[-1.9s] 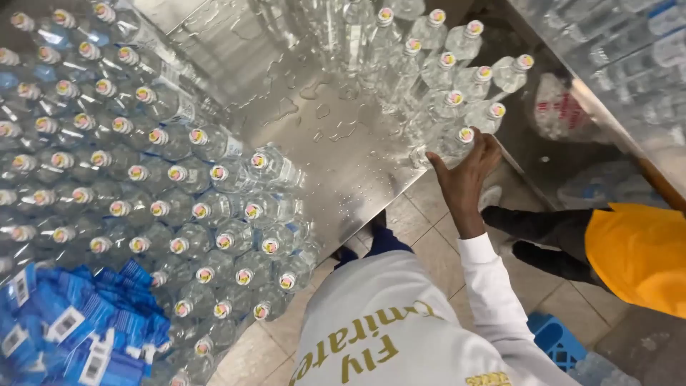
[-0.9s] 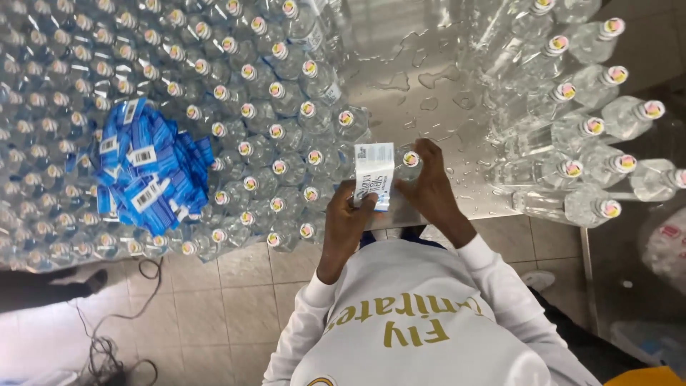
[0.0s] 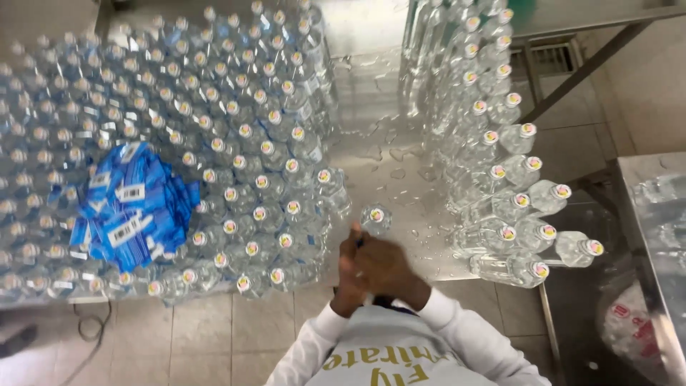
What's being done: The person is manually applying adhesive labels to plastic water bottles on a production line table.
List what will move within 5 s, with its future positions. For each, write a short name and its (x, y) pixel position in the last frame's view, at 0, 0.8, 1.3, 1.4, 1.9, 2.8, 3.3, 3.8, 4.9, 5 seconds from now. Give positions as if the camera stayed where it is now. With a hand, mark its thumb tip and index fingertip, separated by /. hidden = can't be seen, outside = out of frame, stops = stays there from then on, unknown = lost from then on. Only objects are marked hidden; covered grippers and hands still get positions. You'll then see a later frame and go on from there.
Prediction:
blue and white bottle label: (376, 251) (359, 258) (337, 276) (330, 277) (370, 272) (374, 228) (375, 212) (381, 210) (364, 207) (365, 209)
left hand: (362, 255)/(367, 232) (357, 259)/(355, 244) (340, 263)/(338, 255) (334, 261)/(336, 257) (360, 256)/(368, 253) (363, 217)/(355, 230) (364, 203)/(358, 202) (368, 208)/(370, 196) (367, 217)/(358, 193) (369, 220)/(360, 196)
right hand: (353, 261)/(374, 259) (375, 234)/(374, 239) (337, 275)/(346, 269) (337, 273)/(345, 271) (386, 251)/(389, 259) (381, 237)/(392, 238) (375, 224)/(385, 219) (373, 241)/(373, 232) (387, 206)/(380, 191) (390, 209)/(383, 192)

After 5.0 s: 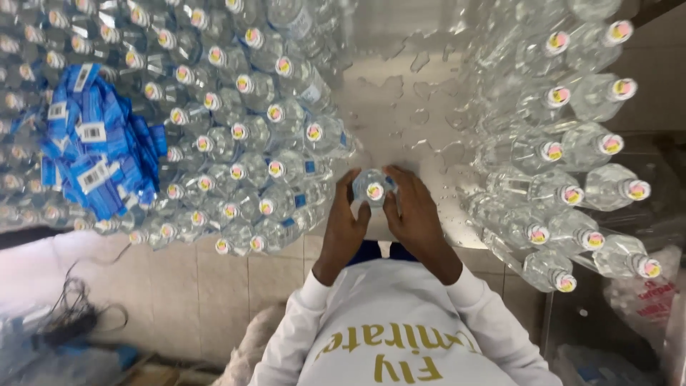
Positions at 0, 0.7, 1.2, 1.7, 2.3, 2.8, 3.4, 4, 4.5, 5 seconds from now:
clear plastic water bottle: (373, 188) (371, 194) (372, 192) (373, 189) (372, 189) (375, 189) (379, 184) (330, 59) (274, 94) (274, 94)
blue and white bottle label: (361, 187) (363, 205) (365, 203) hidden hidden hidden hidden hidden hidden hidden
left hand: (364, 201)/(357, 169) (353, 193)/(356, 168) (356, 193)/(358, 170) (354, 194)/(359, 168) (352, 196)/(359, 170) (351, 198)/(356, 187) (347, 189)/(349, 184) (305, 250)/(315, 242) (203, 256)/(202, 256) (135, 241)/(132, 233)
right hand: (392, 191)/(386, 168) (383, 191)/(378, 172) (384, 196)/(384, 175) (386, 200)/(388, 170) (380, 207)/(397, 166) (374, 214)/(410, 173) (365, 196)/(397, 162) (334, 91)/(351, 49) (428, 82)/(445, 56) (580, 183)/(606, 185)

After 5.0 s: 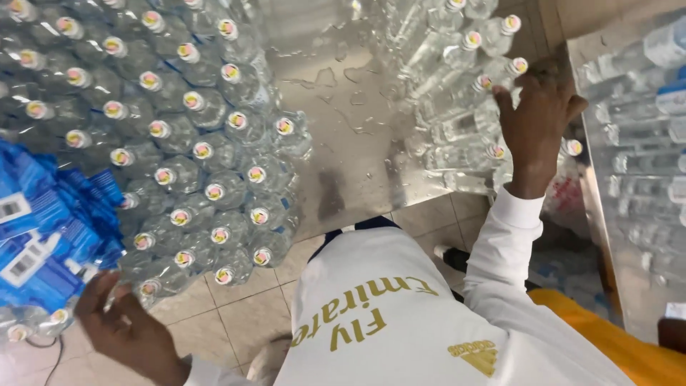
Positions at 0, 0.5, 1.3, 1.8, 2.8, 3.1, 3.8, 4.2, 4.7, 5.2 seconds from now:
clear plastic water bottle: (477, 182) (500, 186) (353, 176) (345, 152) stops
blue and white bottle label: hidden hidden hidden outside (298, 206) (318, 207) (346, 202) (349, 193) (358, 178) (361, 186)
left hand: (113, 287)/(105, 280) (79, 284)/(71, 273) (10, 244)/outside (3, 244)/outside (294, 236)/(279, 212) (307, 214)/(302, 196) (328, 174)/(342, 197) (323, 153)/(348, 184) (361, 172)/(339, 156) (356, 180)/(348, 166)
right hand: (497, 90)/(514, 86) (503, 182)/(519, 177) (359, 175)/(369, 162) (339, 173)/(354, 137) (310, 188)/(319, 176) (323, 182)/(333, 169) (342, 190)/(358, 196) (357, 159)/(378, 184) (366, 180)/(370, 147) (364, 180)/(366, 163)

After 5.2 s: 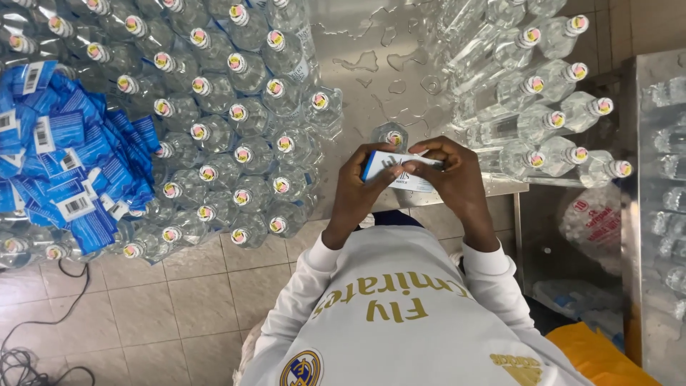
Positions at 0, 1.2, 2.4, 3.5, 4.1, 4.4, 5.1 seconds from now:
blue and white bottle label: (402, 172) (348, 179) hidden (425, 155) (427, 189) (409, 176) (397, 140)
left hand: (399, 164)/(393, 149) (340, 147)/(357, 182) (411, 145)/(402, 184) (426, 132)/(425, 129) (408, 181)/(410, 185) (387, 159)/(383, 168) (379, 135)/(386, 119)
right hand: (406, 167)/(411, 150) (349, 187)/(363, 192) (408, 158)/(419, 169) (433, 148)/(439, 141) (438, 165)/(435, 165) (426, 176)/(429, 170) (400, 164)/(398, 158)

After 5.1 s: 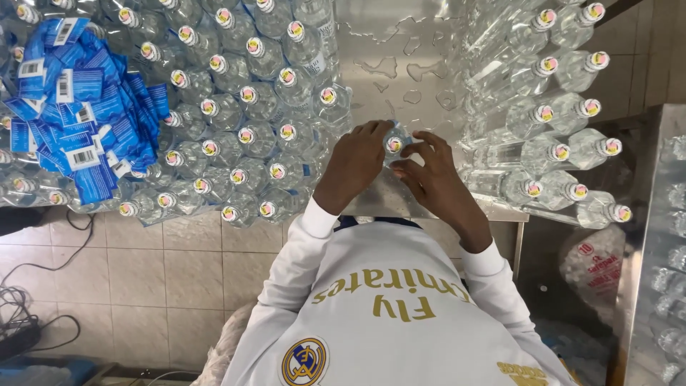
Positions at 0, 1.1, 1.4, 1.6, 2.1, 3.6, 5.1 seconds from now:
clear plastic water bottle: (394, 146) (392, 147) (392, 147) (392, 147) (391, 148) (391, 148) (355, 66)
left hand: (381, 143)/(392, 128) (375, 147)/(378, 122) (373, 146)/(378, 123) (370, 146)/(378, 124) (363, 153)/(369, 141) (365, 148)/(371, 145) (346, 209)/(353, 198)
right hand: (396, 174)/(396, 169) (407, 146)/(408, 126) (411, 150)/(406, 129) (409, 156)/(406, 130) (411, 161)/(404, 132) (411, 153)/(412, 146) (348, 101)/(370, 58)

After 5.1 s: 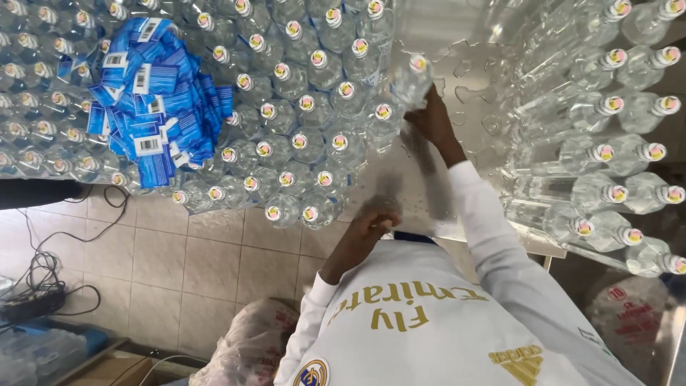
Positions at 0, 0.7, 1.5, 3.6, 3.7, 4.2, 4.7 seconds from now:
clear plastic water bottle: (411, 83) (408, 57) stops
clear plastic water bottle: (554, 220) (554, 220) (473, 203) (357, 236) (357, 236) hidden hidden
blue and white bottle label: hidden hidden hidden (330, 194) (351, 209) (448, 186) (451, 192)
left hand: (389, 221)/(396, 211) (195, 156)/(167, 142) (197, 153)/(181, 136) (310, 194)/(315, 182) (321, 200)/(337, 197) (431, 173)/(452, 189) (434, 170)/(452, 172)
right hand: (398, 115)/(426, 76) (609, 201)/(622, 197) (489, 192)/(504, 189) (329, 193)/(336, 157) (361, 169)/(369, 167) (441, 161)/(456, 187) (494, 152)/(498, 172)

